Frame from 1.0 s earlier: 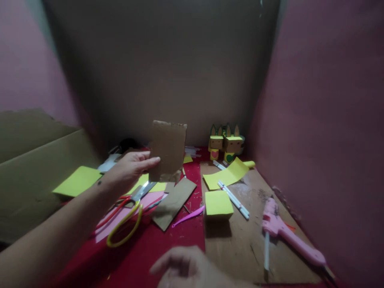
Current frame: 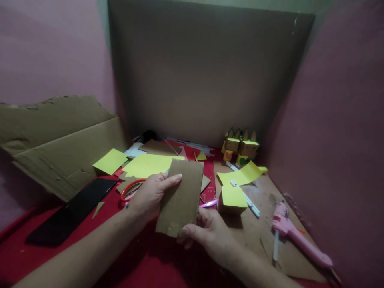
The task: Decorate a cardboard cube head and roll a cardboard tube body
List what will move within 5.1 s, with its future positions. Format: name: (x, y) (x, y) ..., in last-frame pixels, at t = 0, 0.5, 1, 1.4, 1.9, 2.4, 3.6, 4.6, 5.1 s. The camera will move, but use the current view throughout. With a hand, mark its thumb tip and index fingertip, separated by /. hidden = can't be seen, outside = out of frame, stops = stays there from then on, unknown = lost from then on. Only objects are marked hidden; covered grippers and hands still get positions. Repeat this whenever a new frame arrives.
wide corrugated cardboard piece: (181, 198) (182, 201) (184, 204) (182, 207) (193, 191) (193, 192) (193, 190) (198, 210) (199, 214)
left hand: (188, 178)/(185, 184) (189, 182)/(188, 188) (191, 185)/(190, 190) (179, 200)/(187, 194) (172, 176)/(178, 170) (194, 209)/(193, 215) (201, 209)/(200, 218) (195, 195)/(189, 210) (200, 201)/(201, 199)
right hand: (177, 231)/(180, 230) (184, 224)/(179, 216) (179, 235)/(174, 229) (193, 206)/(185, 203) (198, 210)/(191, 209) (194, 211)/(190, 208) (198, 234)/(194, 194) (199, 239)/(199, 193) (200, 235)/(198, 190)

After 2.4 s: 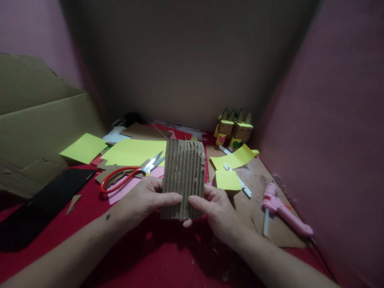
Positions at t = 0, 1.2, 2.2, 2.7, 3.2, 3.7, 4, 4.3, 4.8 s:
wide corrugated cardboard piece: (184, 178) (184, 176) (190, 198) (192, 202) (184, 199) (186, 184) (183, 180) (185, 179) (189, 181)
left hand: (186, 197)/(185, 202) (194, 197)/(192, 206) (186, 183)/(180, 199) (191, 188)/(193, 186) (153, 161)/(152, 170) (162, 190)/(162, 195) (184, 207)/(178, 217) (186, 206)/(179, 217) (186, 215)/(178, 229)
right hand: (185, 198)/(181, 195) (190, 221)/(185, 181) (192, 226)/(190, 180) (192, 222)/(189, 177) (191, 215)/(185, 179) (192, 197)/(188, 188) (182, 212)/(182, 206) (182, 209)/(184, 207) (182, 200)/(181, 215)

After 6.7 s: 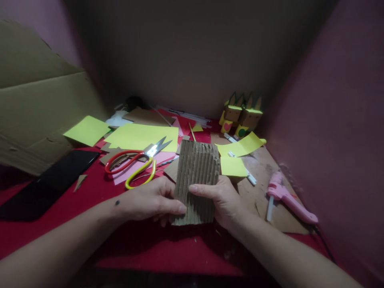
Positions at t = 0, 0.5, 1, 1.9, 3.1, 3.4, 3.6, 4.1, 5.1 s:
wide corrugated cardboard piece: (196, 182) (196, 182) (188, 184) (190, 195) (180, 195) (183, 197) (179, 202) (182, 211) (187, 228)
left hand: (188, 213)/(177, 220) (188, 211)/(182, 216) (190, 192)/(182, 198) (191, 204)/(185, 210) (192, 183)/(194, 172) (189, 177)/(189, 173) (187, 175)/(187, 177) (189, 188)/(188, 193) (189, 183)/(180, 193)
right hand: (189, 189)/(189, 175) (188, 187)/(187, 179) (187, 186)/(186, 188) (193, 181)/(190, 179) (177, 204)/(175, 193) (175, 205)/(177, 194) (184, 191)/(178, 193) (192, 182)/(185, 180) (186, 189)/(187, 186)

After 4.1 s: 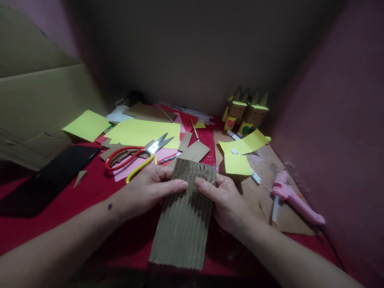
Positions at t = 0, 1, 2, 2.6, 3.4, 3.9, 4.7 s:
wide corrugated cardboard piece: (185, 210) (190, 228) (189, 217) (185, 199) (195, 171) (198, 156) (191, 158)
left hand: (192, 186)/(191, 192) (192, 181)/(182, 191) (192, 169)/(194, 176) (194, 175)/(195, 169) (189, 180)/(185, 189) (189, 187)/(176, 198) (189, 185)/(178, 192)
right hand: (195, 180)/(187, 178) (189, 188)/(190, 185) (180, 207)/(178, 191) (180, 207)/(178, 196) (186, 194)/(182, 187) (189, 186)/(188, 197) (193, 179)/(183, 194)

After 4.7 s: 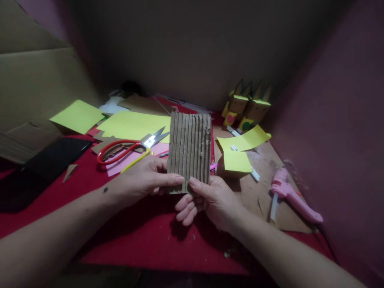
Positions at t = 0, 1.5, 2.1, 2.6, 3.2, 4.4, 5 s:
wide corrugated cardboard piece: (189, 154) (178, 204) (180, 206) (188, 196) (183, 195) (176, 198) (175, 206)
left hand: (187, 181)/(175, 188) (184, 179)/(186, 172) (175, 169)/(181, 163) (175, 214)/(194, 206) (174, 199)/(192, 197) (187, 183)/(188, 181) (180, 168)/(179, 170)
right hand: (190, 175)/(180, 191) (190, 181)/(189, 172) (190, 184)/(190, 173) (196, 179)/(198, 163) (193, 192)/(195, 168) (182, 193)/(184, 191) (177, 196)/(177, 198)

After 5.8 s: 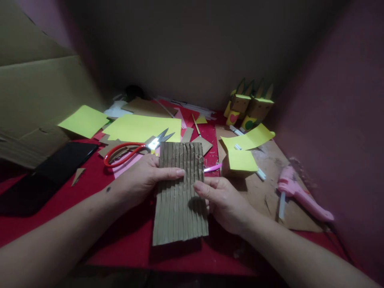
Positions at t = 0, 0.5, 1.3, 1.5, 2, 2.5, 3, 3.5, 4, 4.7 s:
wide corrugated cardboard piece: (181, 192) (184, 203) (189, 172) (190, 162) (193, 175) (192, 181) (200, 167) (198, 173) (198, 173) (193, 183)
left hand: (191, 176)/(191, 171) (193, 185)/(197, 172) (190, 191)/(181, 199) (189, 190)/(183, 198) (191, 189)/(184, 190) (190, 195)/(191, 178) (194, 189)/(190, 189) (194, 179)/(191, 183) (194, 192)/(191, 187) (190, 174)/(185, 182)
right hand: (190, 184)/(188, 196) (195, 177)/(194, 187) (197, 178)/(194, 189) (195, 183)/(191, 194) (194, 182)/(193, 183) (189, 190)/(191, 178) (188, 192)/(186, 190) (187, 193)/(180, 190) (192, 188)/(191, 175) (187, 198)/(186, 180)

